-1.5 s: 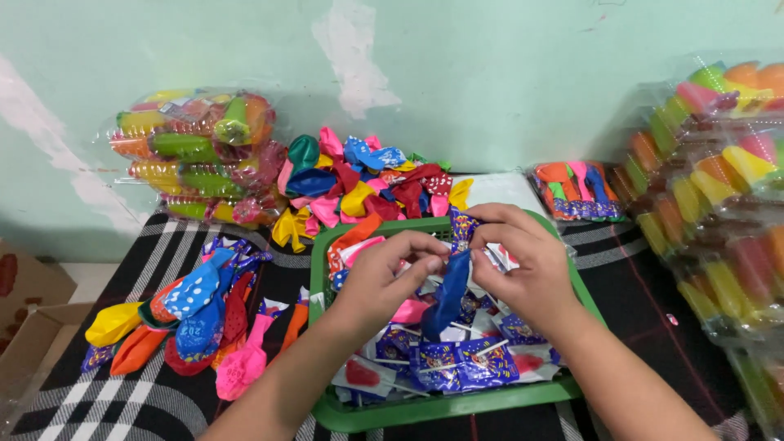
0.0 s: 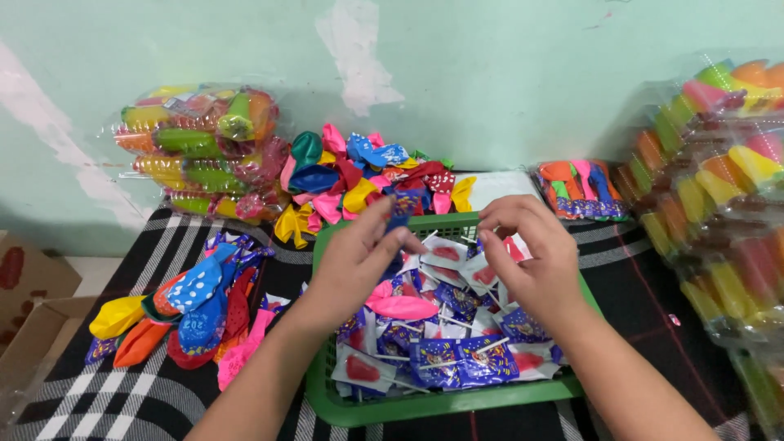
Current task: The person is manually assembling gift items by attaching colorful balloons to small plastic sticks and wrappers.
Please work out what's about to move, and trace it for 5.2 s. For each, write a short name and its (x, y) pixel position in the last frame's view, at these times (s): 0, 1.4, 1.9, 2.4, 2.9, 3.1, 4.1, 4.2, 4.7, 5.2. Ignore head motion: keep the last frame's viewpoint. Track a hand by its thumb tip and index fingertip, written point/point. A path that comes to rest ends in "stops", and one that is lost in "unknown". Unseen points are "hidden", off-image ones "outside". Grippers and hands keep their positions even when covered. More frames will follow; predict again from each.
dark blue balloon with lollipop: (402, 211) (269, 298) stops
light blue polka-dot balloon: (386, 154) (386, 154) (387, 164) (427, 131) (375, 208) stops
purple-wrapped lollipop: hidden hidden hidden hidden hidden (460, 263) (418, 245) (419, 246) (403, 245) (406, 252)
yellow balloon: hidden hidden hidden (419, 146) (406, 224) stops
red printed balloon: hidden hidden hidden (418, 187) (435, 317) stops
orange printed balloon: hidden hidden hidden (378, 165) (380, 305) stops
light blue printed balloon: hidden hidden hidden (412, 139) (411, 243) (411, 243) hidden hidden hidden hidden
left hand: (404, 235)/(410, 233) (351, 244)/(371, 223) (336, 259)/(373, 227) (339, 240)/(364, 214) (337, 231)/(360, 213) (360, 233)/(383, 217) (422, 254)/(420, 251) (419, 265)/(417, 249) (421, 253)/(416, 240) (425, 258)/(421, 248)
right hand: (483, 226)/(482, 229) (445, 217)/(443, 190) (408, 185)/(398, 174) (436, 161)/(439, 148) (483, 272)/(473, 258) (474, 253)/(471, 251) (442, 259)/(425, 236) (441, 262)/(432, 238) (427, 272)/(422, 256) (431, 246)/(434, 243)

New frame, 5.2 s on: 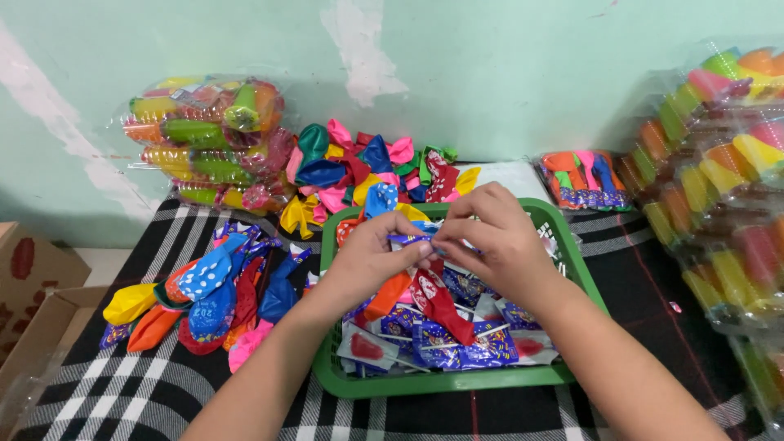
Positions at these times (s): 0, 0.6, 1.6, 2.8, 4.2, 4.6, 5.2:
light blue polka-dot balloon: (381, 198) (381, 198) (394, 214) (421, 269) (426, 291) (433, 295) (449, 289)
purple-wrapped lollipop: (412, 243) (416, 237) (476, 177) (464, 216) (442, 213) (445, 218) (444, 221)
light blue printed balloon: hidden hidden (421, 241) (382, 328) stops
left hand: (430, 249)/(426, 238) (410, 225)/(418, 228) (393, 240)/(388, 229) (433, 250)/(431, 248) (437, 244)/(439, 264) (430, 249)/(432, 240) (424, 238)/(433, 234)
right hand: (437, 236)/(439, 233) (427, 240)/(433, 235) (478, 195)/(487, 197) (453, 239)/(455, 227) (448, 228)/(452, 228) (451, 228)/(457, 231) (453, 232)/(456, 237)

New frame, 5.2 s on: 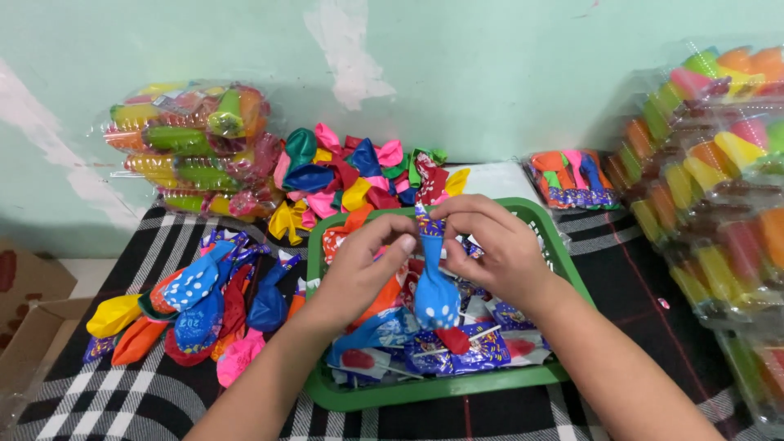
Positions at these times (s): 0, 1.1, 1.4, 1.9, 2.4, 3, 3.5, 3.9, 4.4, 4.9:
light blue polka-dot balloon: (435, 292) (154, 264) (162, 264) stops
purple-wrapped lollipop: (429, 223) (195, 226) (206, 232) stops
yellow balloon: (401, 228) (401, 228) (401, 228) (403, 230) (333, 220) stops
purple-wrapped lollipop: hidden hidden hidden hidden (446, 196) (405, 227) (410, 228) (416, 231) (430, 230) (430, 223)
left hand: (411, 240)/(421, 236) (299, 205)/(293, 194) (389, 262)/(388, 254) (407, 266)/(407, 256) (410, 246)/(418, 233) (407, 245)/(410, 248) (416, 250)/(409, 255) (419, 246)/(400, 257) (417, 249)/(420, 227) (424, 251)/(412, 233)
right hand: (440, 234)/(443, 239) (427, 248)/(420, 240) (439, 275)/(442, 268) (447, 281)/(448, 279) (454, 214)/(457, 214) (438, 225)/(431, 223) (436, 243)/(429, 236) (432, 243)/(426, 240) (425, 255)/(428, 248) (428, 244)/(435, 229)

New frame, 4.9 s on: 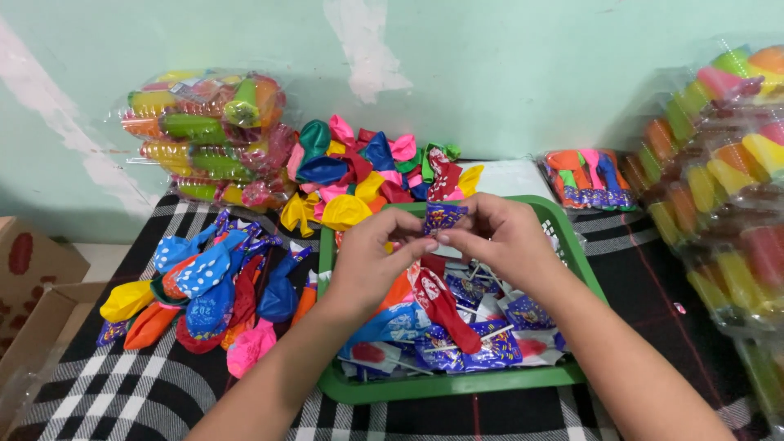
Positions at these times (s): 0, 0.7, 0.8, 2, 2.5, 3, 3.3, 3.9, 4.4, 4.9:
yellow balloon: (347, 212) (347, 212) (347, 212) (411, 239) (421, 270) (426, 282) (425, 281) (420, 271) (426, 291) (442, 281)
purple-wrapped lollipop: (445, 219) (449, 230) (446, 233) (513, 173) (503, 190) (466, 232) (465, 232) (433, 203) (444, 212) (449, 205)
left hand: (438, 246)/(427, 228) (436, 251)/(429, 239) (434, 252)/(426, 249) (398, 210)/(398, 232) (429, 245)/(416, 260) (436, 262)/(424, 263) (436, 257)/(432, 262) (422, 236)/(421, 260) (434, 252)/(428, 277) (433, 241)/(436, 228)
right hand: (442, 240)/(449, 225) (439, 245)/(437, 229) (437, 249)/(436, 232) (499, 184)/(497, 189) (488, 205)/(484, 204) (445, 243)/(450, 229) (445, 246)/(448, 232) (442, 233)/(439, 227) (453, 233)/(453, 233) (453, 223)/(456, 226)

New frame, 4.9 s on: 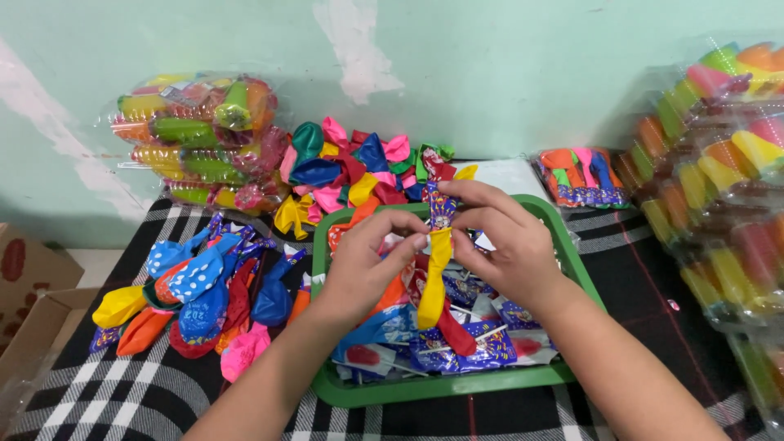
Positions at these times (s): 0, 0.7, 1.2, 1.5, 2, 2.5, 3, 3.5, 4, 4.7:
yellow balloon: (434, 282) (435, 295) (424, 272) (422, 249) (221, 185) (198, 224) (173, 265) stops
purple-wrapped lollipop: (441, 206) (439, 226) (431, 222) (465, 197) (255, 170) (234, 197) (215, 222) (215, 222) (215, 222) hidden
purple-wrapped lollipop: hidden hidden hidden hidden (441, 247) (441, 247) (441, 247) (423, 242) (410, 211) (415, 229)
left hand: (426, 241)/(429, 229) (411, 234)/(414, 231) (431, 252)/(422, 262) (413, 265)/(436, 235) (207, 180)/(210, 187) (217, 214)/(212, 227) (369, 229)/(373, 223) (386, 248)/(394, 246) (396, 204)/(409, 187) (420, 241)/(420, 219)
right hand: (445, 223)/(449, 226) (445, 241)/(449, 244) (446, 235)/(452, 201) (457, 215)/(466, 178) (460, 210)/(462, 185) (457, 213)/(456, 212) (448, 242)/(437, 237) (446, 267)/(438, 252) (449, 208)/(442, 205) (439, 230)/(435, 197)

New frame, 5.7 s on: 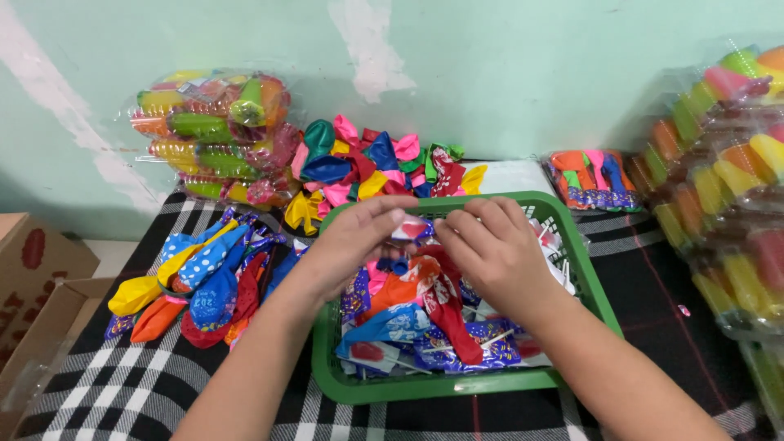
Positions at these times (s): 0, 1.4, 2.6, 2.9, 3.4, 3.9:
pink balloon: hidden (423, 259) (421, 267) (419, 281) (434, 259) (418, 287)
purple-wrapped lollipop: (414, 229) (502, 185) (446, 202) (446, 202) (447, 204) (435, 227)
left hand: (404, 215)/(417, 202) (425, 236)/(433, 234) (429, 236)/(436, 238) (426, 240)/(434, 242) (423, 229)/(431, 219) (423, 240)/(421, 239)
right hand: (439, 229)/(439, 230) (487, 206)/(497, 199) (437, 235)/(436, 231) (452, 226)/(448, 226) (455, 228)/(456, 226) (445, 250)/(450, 248)

